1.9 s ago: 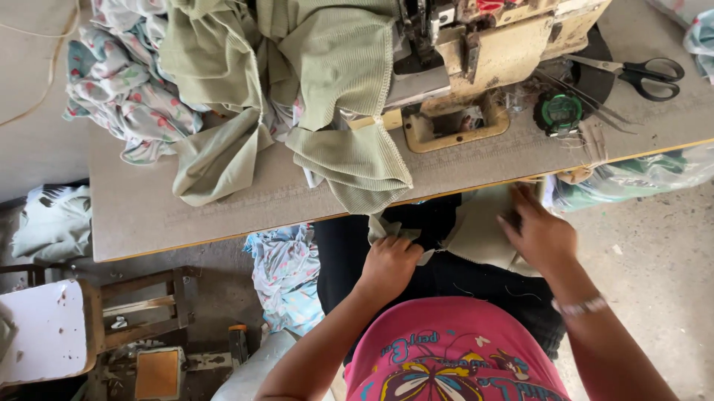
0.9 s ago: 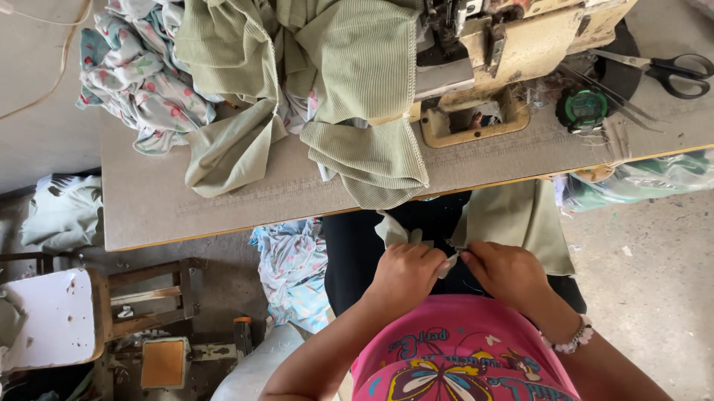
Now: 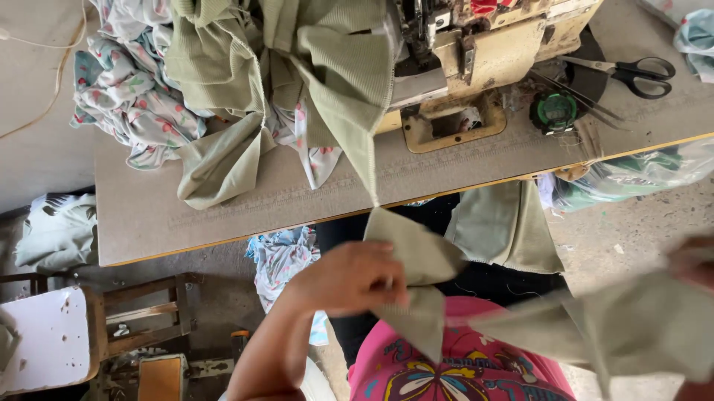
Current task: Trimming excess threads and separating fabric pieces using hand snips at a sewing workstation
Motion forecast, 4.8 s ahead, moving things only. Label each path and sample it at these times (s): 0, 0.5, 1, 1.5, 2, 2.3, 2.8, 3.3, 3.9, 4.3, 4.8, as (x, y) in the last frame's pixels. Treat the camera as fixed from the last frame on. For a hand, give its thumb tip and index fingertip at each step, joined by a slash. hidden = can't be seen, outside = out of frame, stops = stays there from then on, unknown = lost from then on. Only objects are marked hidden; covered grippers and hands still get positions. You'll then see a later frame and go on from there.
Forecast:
small black thread snips: hidden hidden hidden (581, 267) (495, 212) (457, 254) (488, 290) (518, 273) (548, 255) (448, 253) (512, 298)
green ribbed fabric piece: (619, 329) (564, 282) (528, 252) (500, 228) (476, 226) (496, 224) (496, 224) (496, 224) hidden hidden hidden
green ribbed fabric piece: (411, 273) (463, 214) (381, 304) (388, 233) (391, 243) (395, 243) (413, 265) (611, 321) (490, 224) stops
green ribbed fabric piece: (351, 100) (357, 142) (357, 142) (357, 142) (357, 142) (357, 142) (357, 142) (386, 274) (365, 239) (375, 252) (437, 289)
green ribbed fabric piece: hidden hidden hidden hidden hidden hidden hidden (314, 105) (322, 146) stops
left hand: (406, 292)/(392, 292) (512, 271)/(513, 234) (390, 294)/(396, 287) (400, 251)/(398, 255) (408, 272)/(408, 275) (424, 269)/(420, 270) (459, 299)/(447, 277) (401, 277)/(392, 277) (405, 267)/(399, 268) (418, 278)/(414, 273) (448, 301)/(435, 280)

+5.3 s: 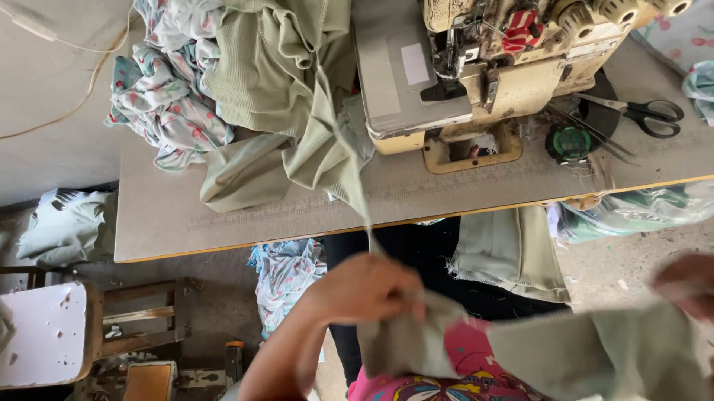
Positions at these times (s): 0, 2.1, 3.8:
green ribbed fabric piece: (597, 351) (509, 249) hidden
green ribbed fabric piece: (404, 334) (616, 354) (500, 234)
green ribbed fabric piece: hidden (401, 301) (562, 307)
left hand: (400, 303)/(418, 316) (418, 288)/(394, 282) (411, 256)/(389, 256)
right hand: (679, 299)/(653, 286) (650, 281)/(642, 268) (662, 267)/(662, 264)

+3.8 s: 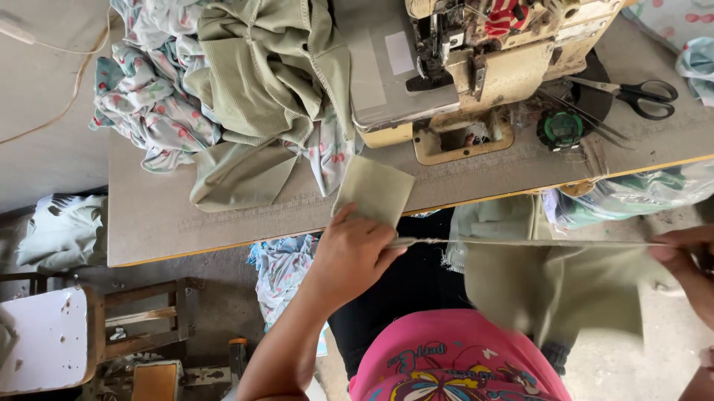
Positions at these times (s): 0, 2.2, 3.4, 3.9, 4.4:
small black thread snips: hidden hidden (470, 271) (542, 317) hidden
green ribbed fabric piece: (558, 290) (506, 230) hidden hidden hidden
green ribbed fabric piece: (374, 198) (639, 350) (502, 233) stops
green ribbed fabric piece: hidden (400, 292) (385, 250) (473, 290) (611, 348)
left hand: (402, 247)/(380, 249) (411, 309)/(409, 313) (439, 281)/(426, 282) (484, 308)/(468, 279) (424, 294)/(423, 293)
right hand: (658, 245)/(658, 241) (668, 243)/(661, 234) (473, 278)/(485, 273) (517, 324)/(525, 327) (638, 261)/(640, 249)

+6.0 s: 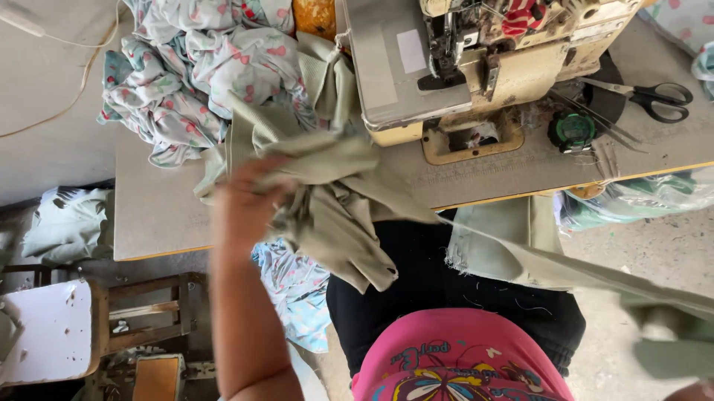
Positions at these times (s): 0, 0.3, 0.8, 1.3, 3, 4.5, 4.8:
green ribbed fabric piece: hidden hidden hidden (403, 278) (654, 324) hidden (582, 242)
green ribbed fabric piece: hidden hidden hidden hidden (397, 322) (427, 313) (400, 258)
left hand: (282, 180)/(276, 158) (144, 100)/(81, 57) (508, 309)/(495, 302) (412, 233)/(412, 228) (423, 305)/(433, 290) (437, 331)/(433, 316) (401, 270)/(403, 250)

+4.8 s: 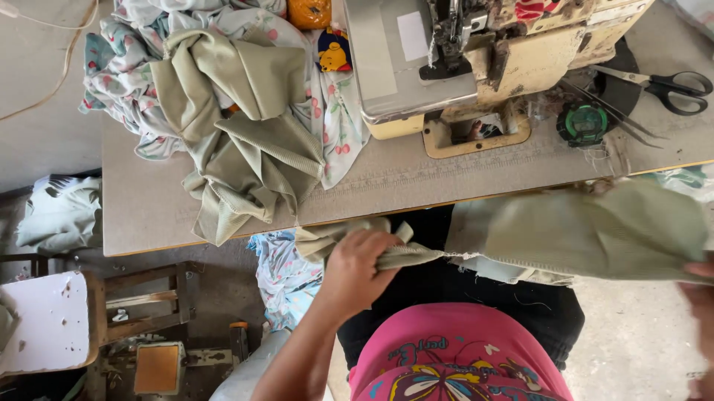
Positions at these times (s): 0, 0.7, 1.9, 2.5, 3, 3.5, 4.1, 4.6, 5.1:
small black thread snips: hidden (502, 230) (490, 293) hidden hidden (517, 240) (468, 269) hidden hidden
green ribbed fabric piece: (580, 232) (491, 237) (507, 231) (507, 231) hidden hidden hidden hidden hidden
green ribbed fabric piece: (396, 252) (358, 281) (423, 271) (509, 244) (560, 229) (502, 238) (509, 237) (509, 237) hidden
green ribbed fabric piece: hidden hidden hidden (457, 266) (402, 243) (397, 273) (425, 276) (525, 320) (576, 234)
green ribbed fabric piece: hidden hidden hidden hidden hidden (342, 250) (342, 250) (365, 250) (398, 240)
left hand: (397, 264)/(399, 243) (418, 281)/(419, 285) (456, 290)/(457, 289) (521, 326)/(541, 283) (422, 244)/(407, 244) (428, 281)/(416, 279) (437, 281)/(433, 281) (456, 320)/(459, 287) (397, 248)/(401, 231)
right hand: (684, 268)/(687, 286) (487, 233)/(502, 213) (466, 309)/(459, 259) unknown

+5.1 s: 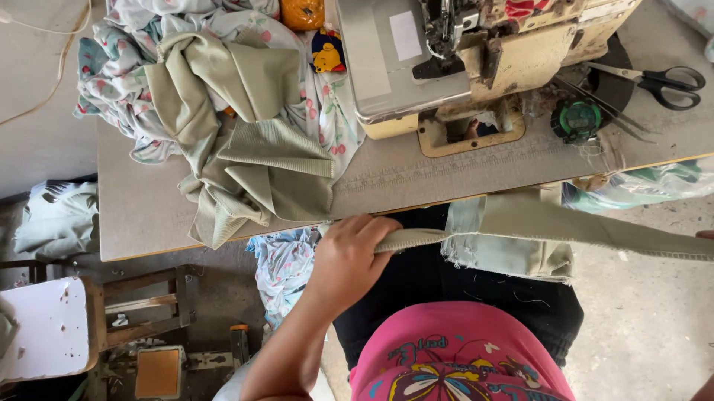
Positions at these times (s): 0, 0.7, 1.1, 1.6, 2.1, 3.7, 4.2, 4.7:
small black thread snips: hidden (570, 203) (543, 234) (500, 301) (566, 304) hidden hidden hidden
green ribbed fabric piece: (575, 228) (514, 236) (510, 236) (510, 236) (510, 236) (510, 236) (510, 236) hidden
green ribbed fabric piece: (396, 237) (401, 270) (392, 268) (423, 280) (418, 231) hidden hidden hidden
green ribbed fabric piece: (284, 173) (284, 173) (284, 173) (284, 173) (284, 173) (429, 329) (484, 288) (427, 256)
left hand: (395, 246)/(399, 228) (428, 283)/(412, 279) (428, 278)/(417, 280) (454, 299)/(445, 282) (425, 253)/(426, 231) (423, 306)/(407, 301) (510, 312)/(517, 279) (432, 244)/(426, 240)
right hand: (664, 278)/(663, 273) (552, 199)/(567, 201) (530, 233)/(534, 225) (466, 313)/(460, 270) (531, 309)/(517, 300) unknown

